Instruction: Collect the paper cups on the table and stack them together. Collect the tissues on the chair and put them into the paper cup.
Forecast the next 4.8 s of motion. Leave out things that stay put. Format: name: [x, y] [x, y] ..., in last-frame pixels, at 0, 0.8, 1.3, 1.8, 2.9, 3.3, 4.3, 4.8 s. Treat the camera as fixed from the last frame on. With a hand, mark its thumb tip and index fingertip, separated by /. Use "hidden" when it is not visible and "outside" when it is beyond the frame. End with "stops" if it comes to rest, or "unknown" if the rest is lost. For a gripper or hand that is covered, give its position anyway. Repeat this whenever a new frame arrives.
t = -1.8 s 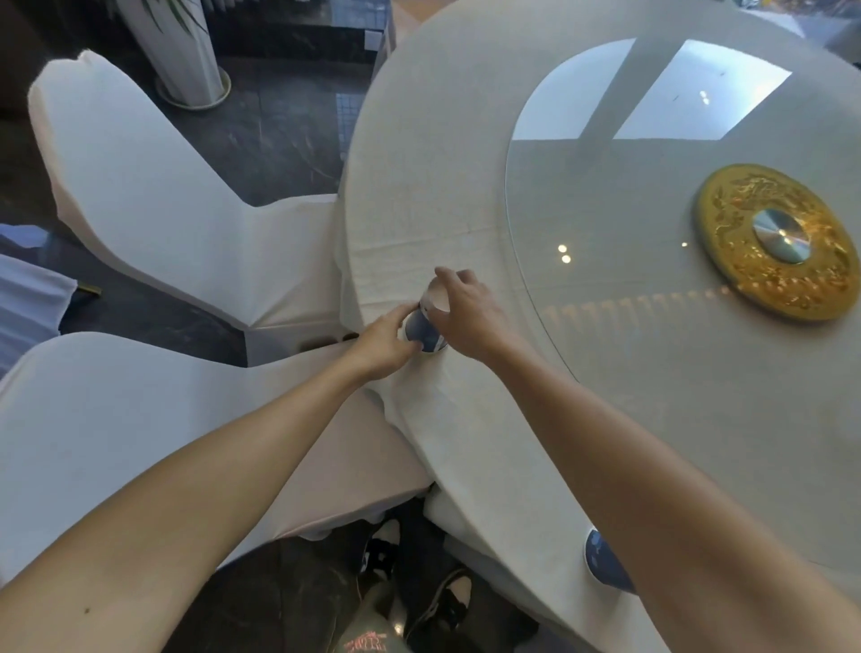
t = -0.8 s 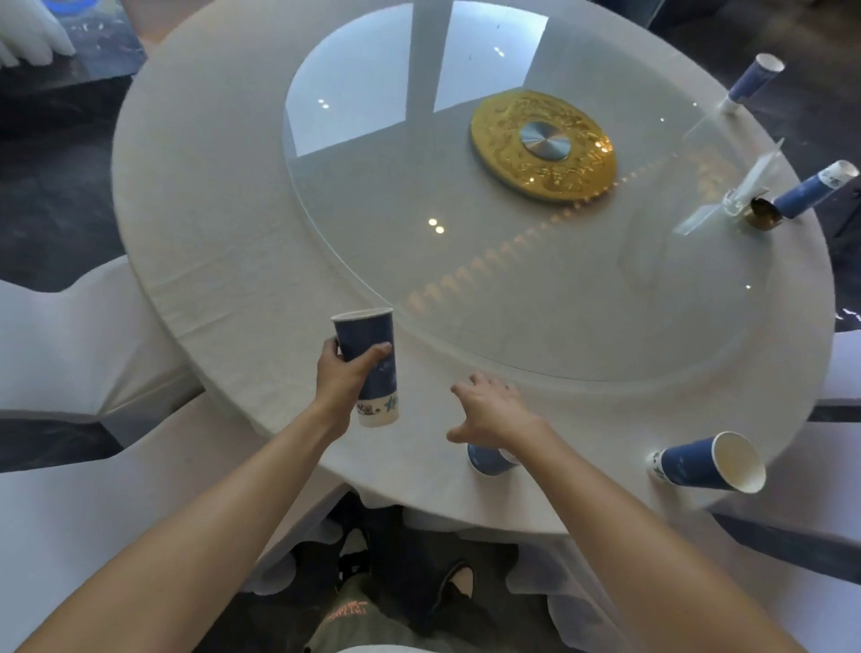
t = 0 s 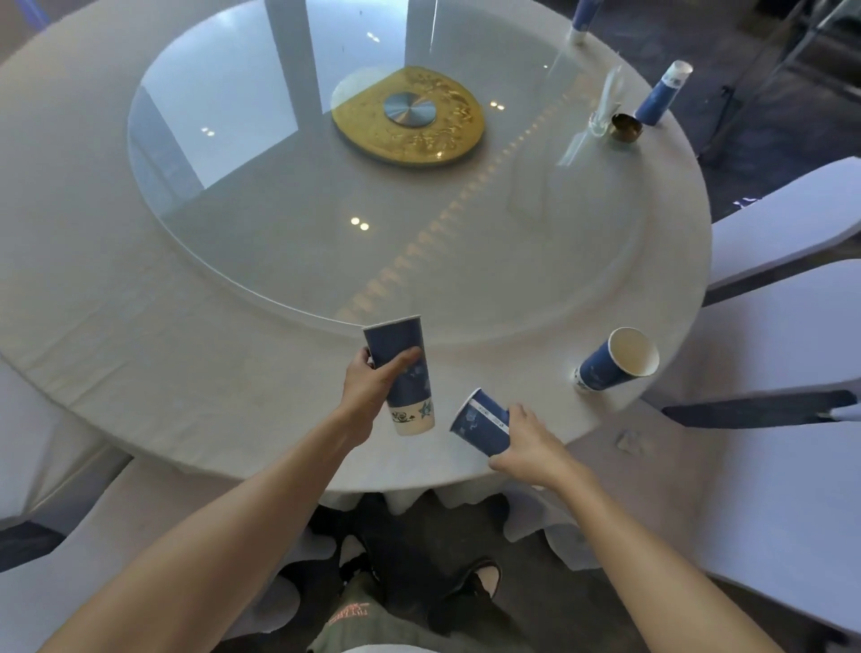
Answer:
blue paper cup: [402, 374] [561, 377] [572, 382] [558, 349] [704, 405] [726, 441] [634, 441] [725, 425]
blue paper cup: [486, 424] [574, 447] [570, 423] [538, 369] [669, 411] [690, 446] [610, 454] [695, 435]
blue paper cup: [616, 361] [616, 361] [616, 361] [609, 362] [736, 399] [714, 436] [628, 442] [714, 424]
crumpled white tissue: [630, 442] [630, 442] [630, 442] [630, 442] [630, 442] [629, 448] [628, 464] [743, 403]
left hand: [417, 352]/[396, 345] [590, 381]/[552, 364] [600, 405]/[561, 376] [576, 367]/[556, 331] [730, 444]/[706, 391] [755, 472]/[725, 420] [648, 459]/[625, 424] [746, 450]/[717, 410]
right hand: [490, 463]/[504, 426] [594, 482]/[597, 434] [598, 436]/[605, 405] [608, 371]/[630, 325] [774, 393]/[775, 374] [745, 430]/[724, 417] [646, 474]/[634, 462] [755, 404]/[762, 412]

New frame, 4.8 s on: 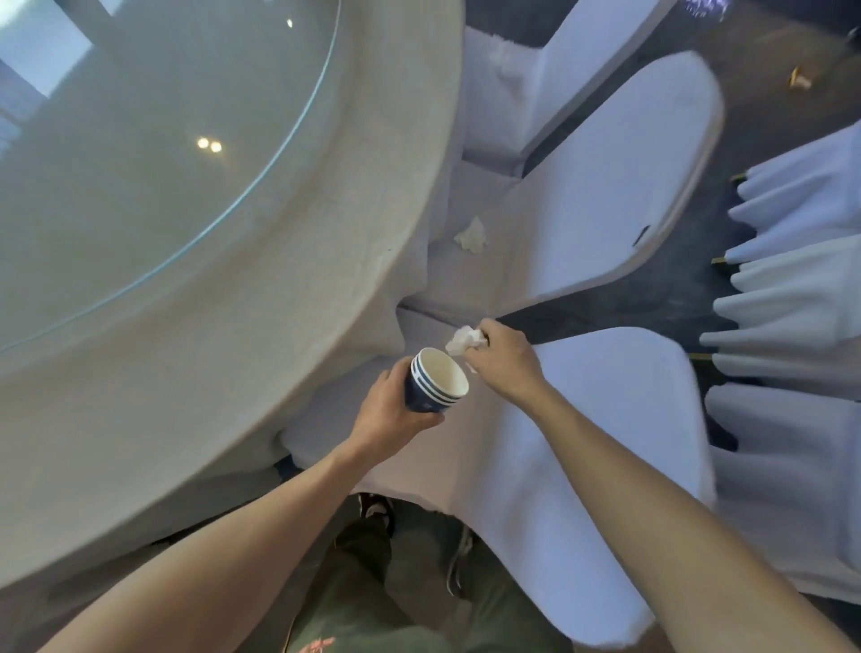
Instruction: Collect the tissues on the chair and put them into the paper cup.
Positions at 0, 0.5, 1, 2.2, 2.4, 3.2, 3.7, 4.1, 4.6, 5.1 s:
blue paper cup: [428, 385] [540, 419] [648, 406] [552, 186] [550, 202] [482, 263] [493, 239] [503, 151] [586, 7] outside
blue paper cup: [421, 393] [534, 432] [641, 424] [553, 199] [554, 213] [486, 270] [496, 246] [505, 161] [588, 16] outside
blue paper cup: [441, 374] [555, 400] [658, 380] [550, 168] [542, 185] [478, 253] [489, 230] [501, 137] outside outside
crumpled white tissue: [471, 236] [471, 236] [471, 236] [471, 236] [471, 236] [471, 236] [484, 180] [499, 115] [569, 20] hidden
left hand: [445, 418]/[424, 363] [579, 461]/[540, 380] [698, 441]/[629, 368] [590, 182]/[523, 182] [584, 196]/[521, 203] [509, 254]/[466, 267] [520, 231]/[474, 239] [537, 152]/[481, 147] [626, 2]/outside outside
right hand: [467, 344]/[483, 351] [588, 422]/[558, 414] [719, 396]/[688, 398] [580, 134]/[557, 148] [562, 138]/[530, 142] [494, 241]/[458, 243] [507, 222]/[500, 225] [497, 105]/[498, 111] outside/[559, 15] outside

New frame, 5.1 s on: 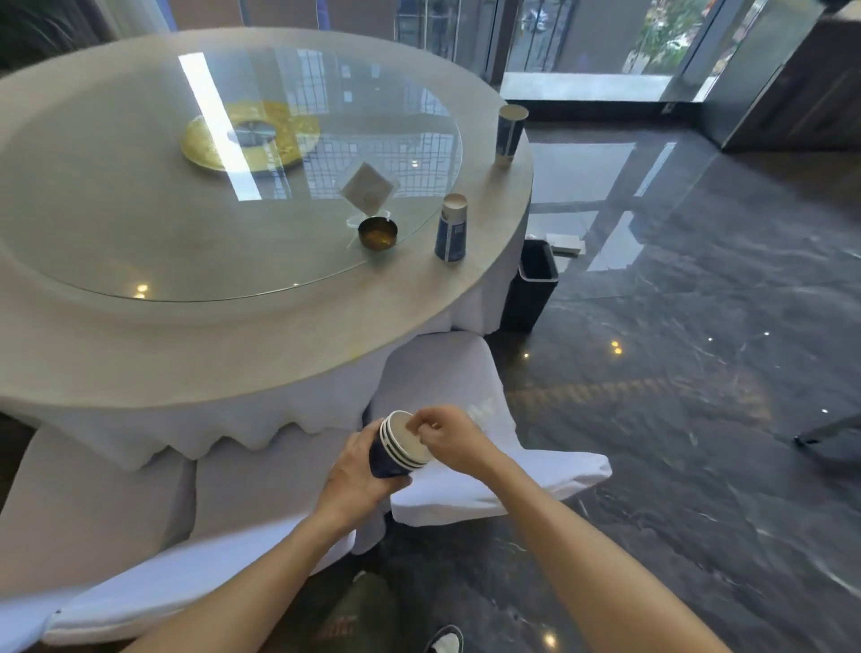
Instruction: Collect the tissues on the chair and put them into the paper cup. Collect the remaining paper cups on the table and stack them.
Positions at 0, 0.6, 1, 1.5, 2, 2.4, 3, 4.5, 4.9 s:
blue paper cup: [393, 448] [426, 400] [423, 411] [432, 412] [419, 361] [401, 354] [467, 339] [478, 242] [432, 231]
blue paper cup: [383, 456] [420, 405] [418, 417] [428, 417] [415, 367] [396, 360] [461, 343] [483, 251] [438, 238]
blue paper cup: [406, 439] [436, 393] [431, 403] [440, 406] [426, 355] [407, 347] [474, 331] [469, 225] [423, 216]
crumpled white tissue: [480, 412] [480, 412] [480, 412] [475, 449] [439, 346] hidden hidden hidden hidden
left hand: [415, 482]/[395, 423] [440, 424]/[419, 383] [437, 428]/[414, 397] [443, 429]/[421, 401] [435, 379]/[412, 350] [420, 371]/[396, 339] [491, 357]/[465, 319] [498, 239]/[455, 237] [453, 224]/[410, 230]
right hand: [427, 425]/[409, 430] [479, 408]/[485, 381] [477, 421]/[467, 398] [481, 443]/[478, 443] [434, 346]/[440, 347] [404, 349]/[413, 349] [490, 328]/[472, 336] [519, 219]/[487, 184] [466, 216]/[427, 201]

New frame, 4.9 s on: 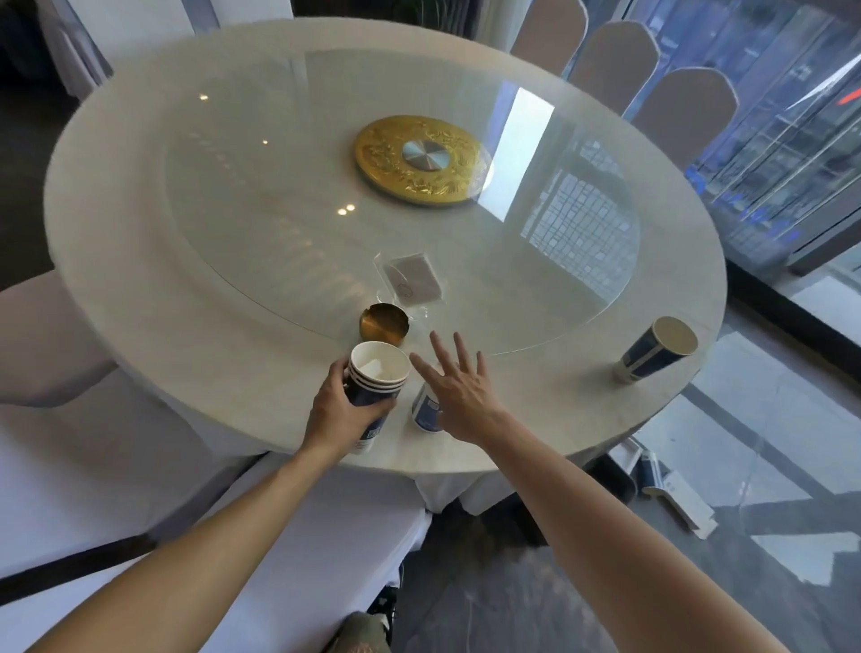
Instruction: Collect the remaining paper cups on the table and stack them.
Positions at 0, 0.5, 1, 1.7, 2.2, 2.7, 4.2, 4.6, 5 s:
blue paper cup: [373, 386] [425, 365] [584, 375] hidden hidden hidden hidden hidden hidden
blue paper cup: [370, 400] [423, 378] [586, 391] hidden hidden hidden hidden hidden hidden
blue paper cup: [379, 362] [432, 340] [583, 346] hidden hidden hidden hidden hidden hidden
blue paper cup: [428, 408] [477, 407] [578, 467] [667, 453] [611, 367] [638, 310] hidden hidden hidden
blue paper cup: [655, 350] [655, 350] [655, 350] [655, 350] [655, 350] [678, 348] [756, 473] [658, 491] [605, 504]
left hand: [397, 402]/[358, 362] [452, 375]/[412, 338] [611, 387]/[559, 352] [715, 453]/[668, 406] [651, 365]/[616, 333] [676, 297]/[640, 276] [765, 455]/[767, 452] [653, 480]/[650, 475] [601, 504]/[599, 502]
right hand: [447, 404]/[416, 350] [512, 430]/[510, 394] [597, 511]/[607, 480] [694, 491]/[694, 457] [676, 357]/[713, 317] [684, 350]/[708, 327] [766, 492]/[767, 469] [679, 493]/[667, 487] [619, 503]/[610, 504]

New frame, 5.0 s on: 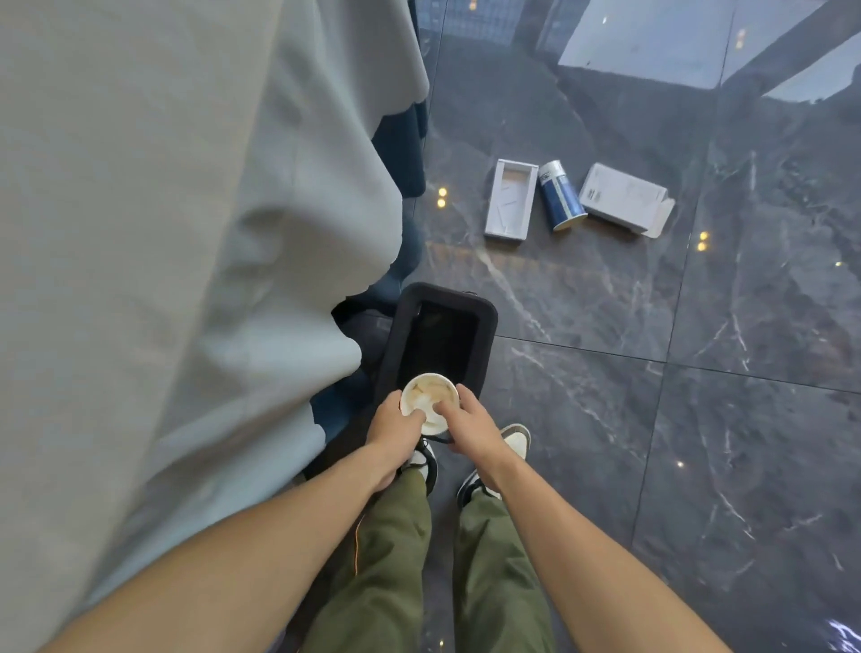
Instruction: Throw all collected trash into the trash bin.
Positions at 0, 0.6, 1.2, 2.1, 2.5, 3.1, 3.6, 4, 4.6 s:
blue paper cup: [429, 404] [435, 338] hidden hidden hidden hidden hidden hidden hidden
blue paper cup: [561, 197] [561, 197] [561, 197] [561, 197] [561, 197] [561, 197] [561, 197] [570, 203] [510, 141]
white cardboard box with flap: [624, 199] [624, 199] [624, 199] [624, 199] [624, 199] [624, 199] [624, 199] [616, 191] [594, 178]
left hand: [416, 420]/[420, 404] [412, 411]/[414, 378] [618, 386]/[556, 293] outside outside [663, 170]/[638, 101] [555, 200]/[580, 168] [555, 207]/[570, 181] [528, 133]/[493, 162]
right hand: [438, 410]/[434, 404] [450, 410]/[449, 395] [691, 426]/[689, 352] outside outside [720, 149]/[743, 99] [623, 205]/[637, 163] [614, 212]/[632, 173] [597, 162]/[602, 169]

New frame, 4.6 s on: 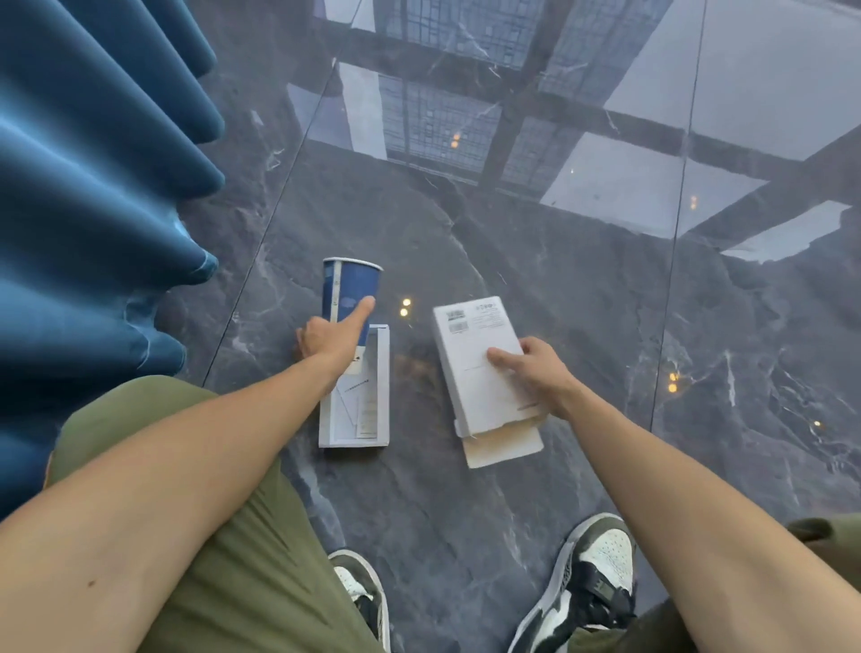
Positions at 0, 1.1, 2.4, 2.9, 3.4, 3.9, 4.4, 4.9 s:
blue paper cup: [348, 304] [433, 323] hidden hidden hidden hidden hidden hidden
white box tray: [357, 397] [462, 316] hidden hidden hidden hidden hidden hidden
left hand: [371, 298]/[330, 328] [439, 297]/[458, 334] unknown

